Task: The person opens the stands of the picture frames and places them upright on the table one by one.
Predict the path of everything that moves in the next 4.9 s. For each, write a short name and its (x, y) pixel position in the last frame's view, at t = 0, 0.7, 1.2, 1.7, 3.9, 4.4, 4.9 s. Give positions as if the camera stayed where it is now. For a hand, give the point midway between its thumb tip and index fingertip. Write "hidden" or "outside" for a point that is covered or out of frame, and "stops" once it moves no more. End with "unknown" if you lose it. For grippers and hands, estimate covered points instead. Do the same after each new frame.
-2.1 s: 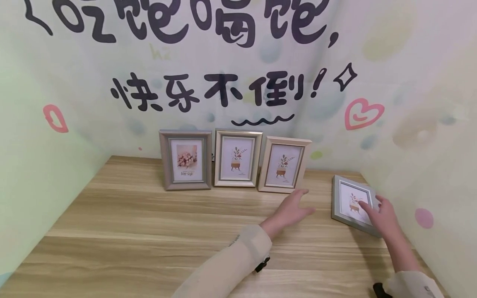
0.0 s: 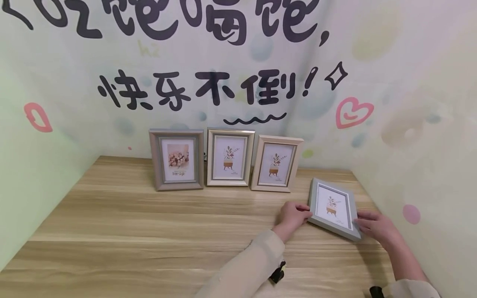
gray-blue picture frame: (333, 208) (333, 200) (334, 192) (331, 190) (309, 213) (312, 213) (325, 197)
left hand: (311, 212) (310, 207) (308, 205) (304, 211) (301, 210) (299, 210) (274, 202)
right hand: (354, 218) (352, 213) (346, 206) (341, 200) unknown

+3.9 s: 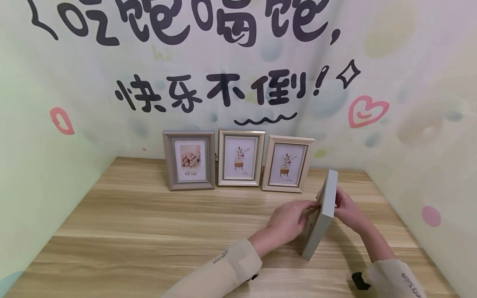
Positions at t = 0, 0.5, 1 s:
gray-blue picture frame: (321, 214) (324, 214) (337, 198)
left hand: (313, 210) (311, 210) (285, 202)

